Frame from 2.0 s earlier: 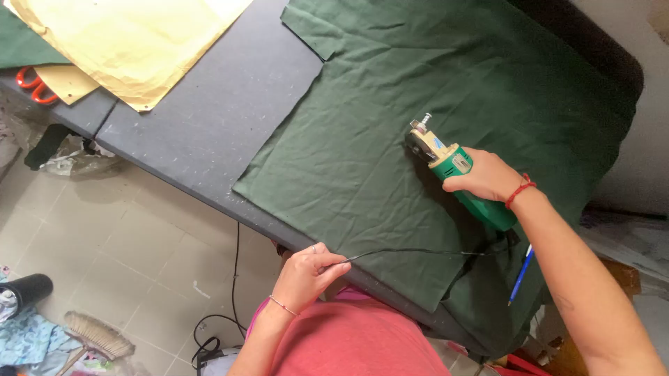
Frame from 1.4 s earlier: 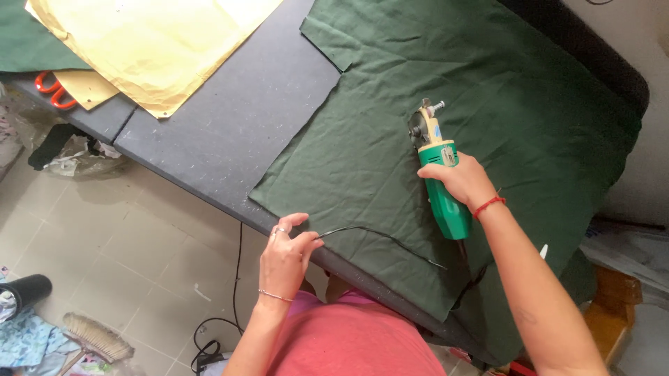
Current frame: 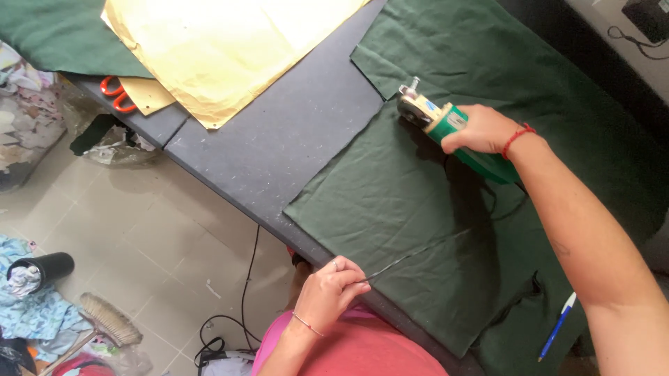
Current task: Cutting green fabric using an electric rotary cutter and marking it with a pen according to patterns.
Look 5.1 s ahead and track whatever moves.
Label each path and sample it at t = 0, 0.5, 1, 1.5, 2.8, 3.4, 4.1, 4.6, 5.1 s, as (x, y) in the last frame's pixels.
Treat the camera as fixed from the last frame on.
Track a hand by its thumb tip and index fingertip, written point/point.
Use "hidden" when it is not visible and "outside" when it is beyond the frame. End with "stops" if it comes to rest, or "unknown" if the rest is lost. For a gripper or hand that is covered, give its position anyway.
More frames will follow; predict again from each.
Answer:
green electric rotary cutter: (452, 131) (429, 152) outside outside (463, 346) (453, 338) (433, 317) (416, 303) (394, 284)
left hand: (366, 286)/(363, 285) (348, 301)/(343, 299) outside/(389, 370) outside/(391, 366) (362, 345)/(360, 338) (354, 338)/(353, 331) (345, 333)/(345, 328) (339, 330)/(339, 323) (333, 325)/(333, 318)
right hand: (447, 149)/(456, 137) (424, 174)/(423, 135) outside outside (449, 373)/(459, 341) (440, 364)/(449, 329) (419, 346)/(431, 308) (402, 333)/(416, 301) (382, 315)/(397, 282)

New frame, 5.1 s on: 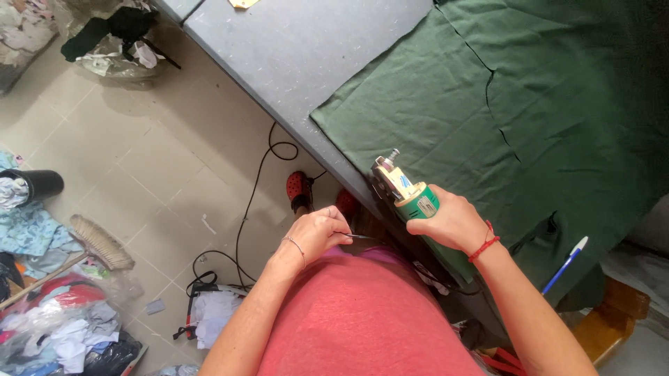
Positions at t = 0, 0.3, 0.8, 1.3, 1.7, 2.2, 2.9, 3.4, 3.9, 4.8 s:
green electric rotary cutter: (418, 204) (405, 190) (383, 164) (366, 145) (327, 190) (299, 165) (338, 83) (389, 39) (396, 57) (370, 196)
thin green fabric scrap strip: hidden hidden hidden hidden (311, 104) (308, 114) (323, 96) (330, 82) (295, 71) outside
left hand: (348, 242)/(348, 236) (344, 241)/(345, 235) (340, 238)/(339, 233) (307, 203)/(305, 201) (267, 101)/(283, 96) (292, 107)/(301, 109) (305, 110)/(297, 110) (301, 112)/(297, 109) (254, 114)/(259, 103) (80, 4)/outside
right hand: (404, 230)/(419, 204) (391, 215)/(408, 192) (369, 193)/(389, 171) (349, 173)/(372, 152) (306, 185)/(328, 191) (296, 141)/(303, 162) (324, 35)/(338, 84) outside/(388, 44) (400, 29)/(380, 56) (375, 206)/(364, 188)

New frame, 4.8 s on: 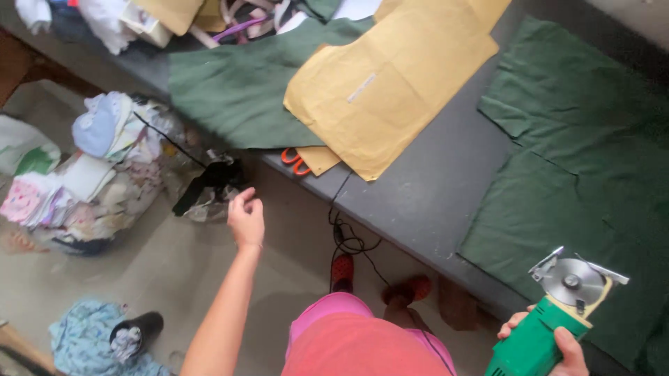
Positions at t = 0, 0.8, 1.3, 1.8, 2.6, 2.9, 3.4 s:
green electric rotary cutter: (549, 322) outside (617, 310) (563, 254) (443, 180) (428, 170) (448, 181)
cut green fabric panel: (544, 225) (570, 253) (451, 175) (89, 19) (275, 87) stops
left hand: (255, 202)/(253, 191) (522, 199)/(494, 205) (476, 105)/(483, 108) outside (362, 142)/(365, 127) (437, 123)/(440, 121) (516, 124)/(502, 123)
right hand: (563, 333)/(534, 312) outside/(618, 368) unknown

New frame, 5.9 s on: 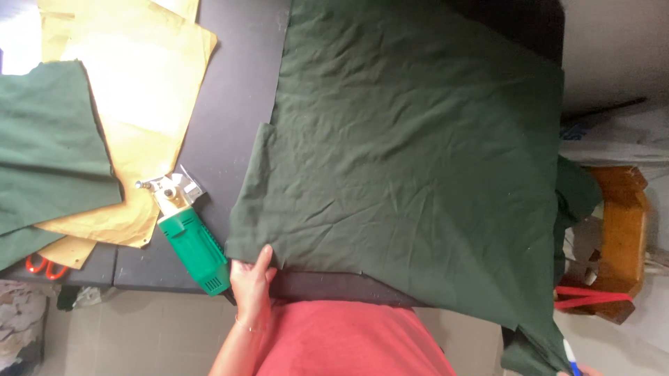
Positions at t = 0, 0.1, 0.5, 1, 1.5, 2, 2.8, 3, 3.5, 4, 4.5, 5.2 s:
blue pen with white cap: hidden (556, 353) (406, 297) (416, 304) (340, 238) (345, 251) (441, 172) (466, 199) (514, 249) (479, 246) (469, 246) (459, 246)
yellow paper pattern with white label: (136, 110) (136, 110) (136, 110) (136, 110) (136, 110) (127, 84) (329, 251) (355, 238) (374, 237) (374, 212) (371, 216) (363, 209)
large dark green fabric sheet: (413, 157) (410, 163) (406, 177) (420, 135) stops
left hand: (267, 248)/(253, 237) (262, 239)/(253, 235) (246, 242)/(232, 223) (236, 256)/(258, 221) (249, 178)/(246, 162) (172, 133)/(141, 117) (251, 151)/(238, 130) (268, 163)/(270, 147) (282, 185)/(305, 185) (273, 211)/(263, 193) (260, 229)/(254, 226) (264, 178)/(245, 187)

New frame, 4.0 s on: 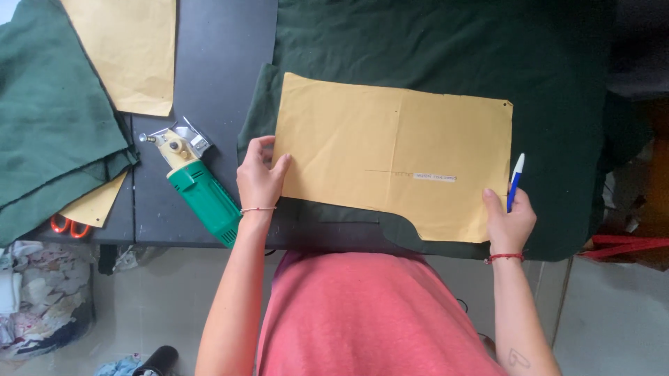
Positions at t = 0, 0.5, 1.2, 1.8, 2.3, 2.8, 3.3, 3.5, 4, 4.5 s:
blue pen with white cap: (515, 183) (506, 183) (496, 181) (491, 178) (486, 176) stops
yellow paper pattern with white label: (395, 155) (391, 160) (382, 156) (377, 154) (371, 149) stops
left hand: (287, 159)/(274, 140) (274, 178)/(268, 175) (274, 124)/(255, 134) (242, 151)/(232, 138) (249, 170)/(249, 159) (252, 171)/(253, 161) (335, 195)/(303, 155) (333, 196)/(305, 157) (337, 195)/(309, 155) (338, 197)/(312, 154)
right hand: (490, 190)/(506, 184) (490, 194)/(499, 186) (478, 191)/(490, 185) (473, 186)/(486, 182) stops

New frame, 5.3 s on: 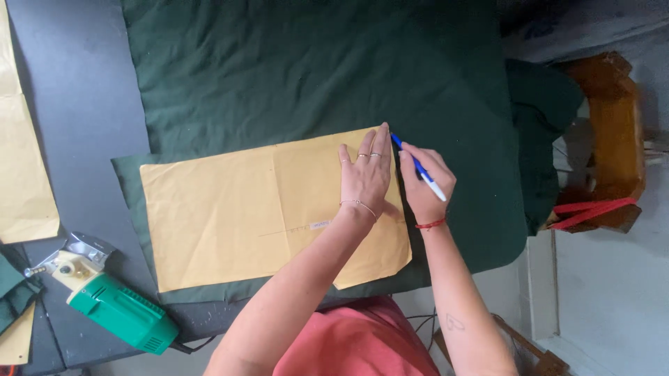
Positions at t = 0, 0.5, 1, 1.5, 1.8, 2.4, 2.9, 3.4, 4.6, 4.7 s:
blue pen with white cap: (418, 167) (419, 245) (424, 278) (434, 272) (241, 164) (237, 155) (403, 142) (292, 203) (141, 141) (144, 149)
left hand: (390, 216)/(388, 136) (389, 224)/(387, 142) (405, 243)/(397, 197) (384, 241)/(381, 201) (247, 208)/(196, 177) (245, 214)/(160, 171) (246, 214)/(160, 174) (238, 273)/(183, 255) (246, 271)/(201, 248) (210, 269)/(187, 255)
right hand: (403, 152)/(401, 146) (406, 227)/(405, 221) (411, 258)/(409, 250) (419, 251)/(416, 232) (209, 164)/(203, 153) (212, 158)/(210, 152) (372, 138)/(374, 133) (267, 206)/(262, 192) (133, 166)/(133, 160) (130, 174)/(129, 164)

